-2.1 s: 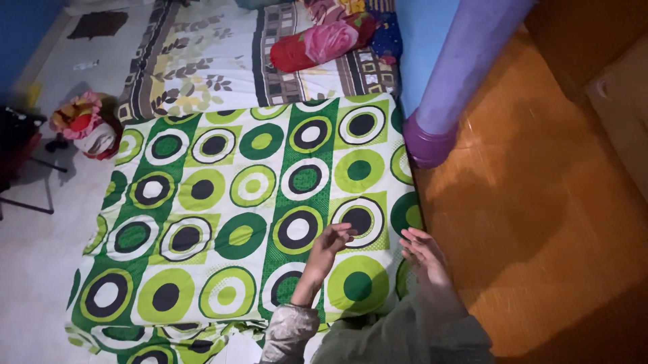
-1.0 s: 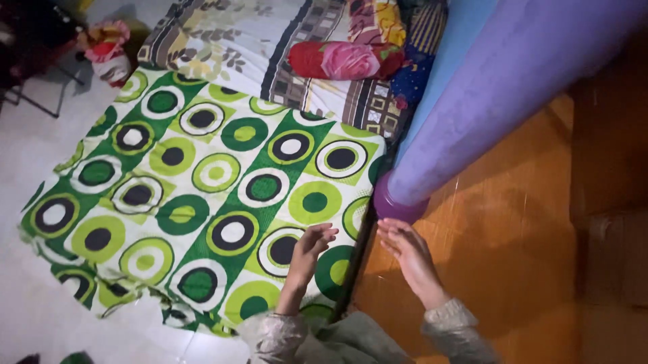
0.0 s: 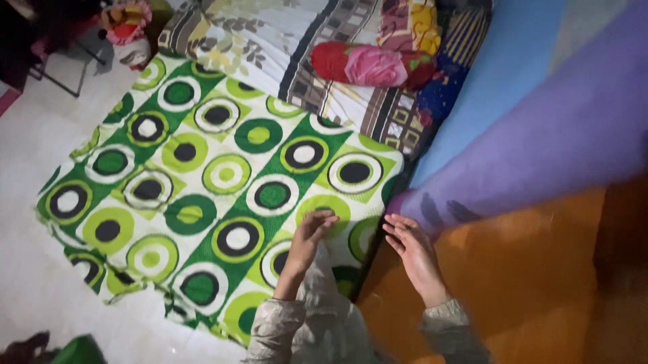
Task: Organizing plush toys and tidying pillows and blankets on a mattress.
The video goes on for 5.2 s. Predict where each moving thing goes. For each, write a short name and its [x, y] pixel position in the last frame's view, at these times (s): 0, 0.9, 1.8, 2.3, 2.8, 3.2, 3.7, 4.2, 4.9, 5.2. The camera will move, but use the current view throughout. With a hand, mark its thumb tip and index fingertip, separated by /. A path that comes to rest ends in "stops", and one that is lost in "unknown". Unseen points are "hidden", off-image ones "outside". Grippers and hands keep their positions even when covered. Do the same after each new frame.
left hand: [327, 223]/[330, 214] [283, 64]/[289, 60] [328, 8]/[329, 5] outside [358, 33]/[357, 32] [349, 60]/[348, 59] [352, 65]/[349, 62] [360, 72]/[355, 60] [359, 67]/[362, 54] [360, 66]/[361, 57]
right hand: [402, 229]/[394, 219] [359, 91]/[359, 87] [397, 8]/[393, 9] outside [411, 32]/[408, 34] [395, 57]/[395, 57] [398, 67]/[399, 62] [386, 69]/[395, 58] [385, 74]/[392, 55] [382, 75]/[391, 60]

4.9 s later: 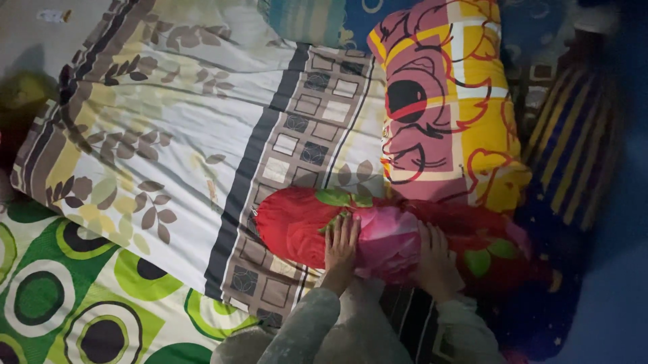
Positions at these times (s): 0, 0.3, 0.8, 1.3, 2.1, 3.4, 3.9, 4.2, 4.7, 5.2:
red bolster with pink rose print: [389, 239] [387, 236] [384, 242] [314, 276] outside outside outside stops
left hand: [352, 241]/[356, 216] [355, 233]/[355, 214] [350, 243]/[349, 232] [295, 307]/[273, 285] outside outside outside outside [262, 319]/[241, 297] [346, 265]/[341, 237]
right hand: [412, 265]/[423, 223] [404, 260]/[420, 225] [400, 252]/[417, 243] [328, 279]/[334, 258] outside outside outside/[157, 347] [235, 331]/[221, 303] [335, 290]/[334, 260] [419, 251]/[429, 223]

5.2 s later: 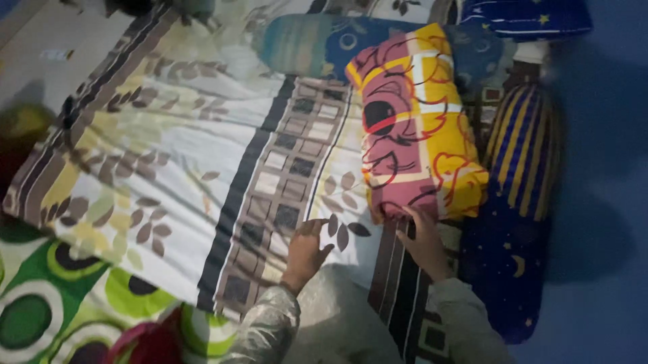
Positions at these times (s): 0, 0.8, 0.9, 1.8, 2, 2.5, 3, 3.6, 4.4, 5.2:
yellow and pink cartoon pillow: [415, 123] [415, 123] [412, 124] [410, 126] [411, 126] [399, 147] [383, 184] [375, 200] [375, 199] [369, 209]
left hand: [333, 247]/[328, 221] [394, 208]/[373, 172] [395, 210]/[382, 177] [396, 204]/[389, 177] [401, 199]/[378, 168] [363, 205]/[354, 184] [340, 241]/[335, 218] [330, 242]/[322, 228] [355, 186]/[325, 173] [336, 194]/[327, 203]
right hand: [398, 232]/[405, 206] [443, 189]/[469, 166] [439, 188]/[471, 162] [428, 178]/[466, 154] [425, 175]/[460, 149] [404, 195]/[441, 174] [390, 242]/[423, 224] [401, 255]/[428, 233] [386, 183]/[422, 165] [384, 191]/[418, 178]

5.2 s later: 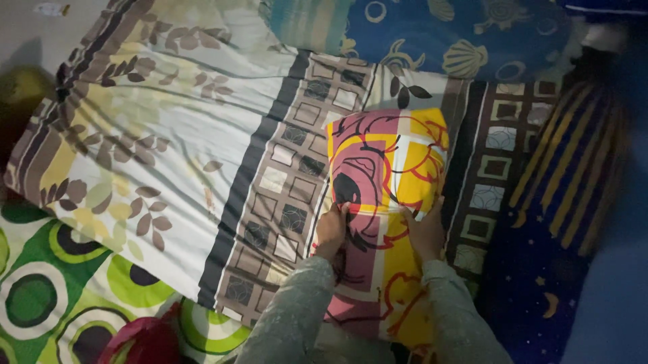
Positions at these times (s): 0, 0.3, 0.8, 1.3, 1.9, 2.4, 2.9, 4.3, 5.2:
yellow and pink cartoon pillow: [383, 217] [365, 221] [308, 227] [211, 285] outside outside outside outside outside
left hand: [348, 204]/[337, 211] [327, 213]/[320, 222] [268, 235]/[269, 244] [156, 301]/[167, 305] outside outside outside outside outside
right hand: [403, 208]/[445, 195] [388, 210]/[424, 190] [323, 210]/[349, 190] [212, 260]/[240, 232] [60, 341]/[92, 299] outside outside outside outside

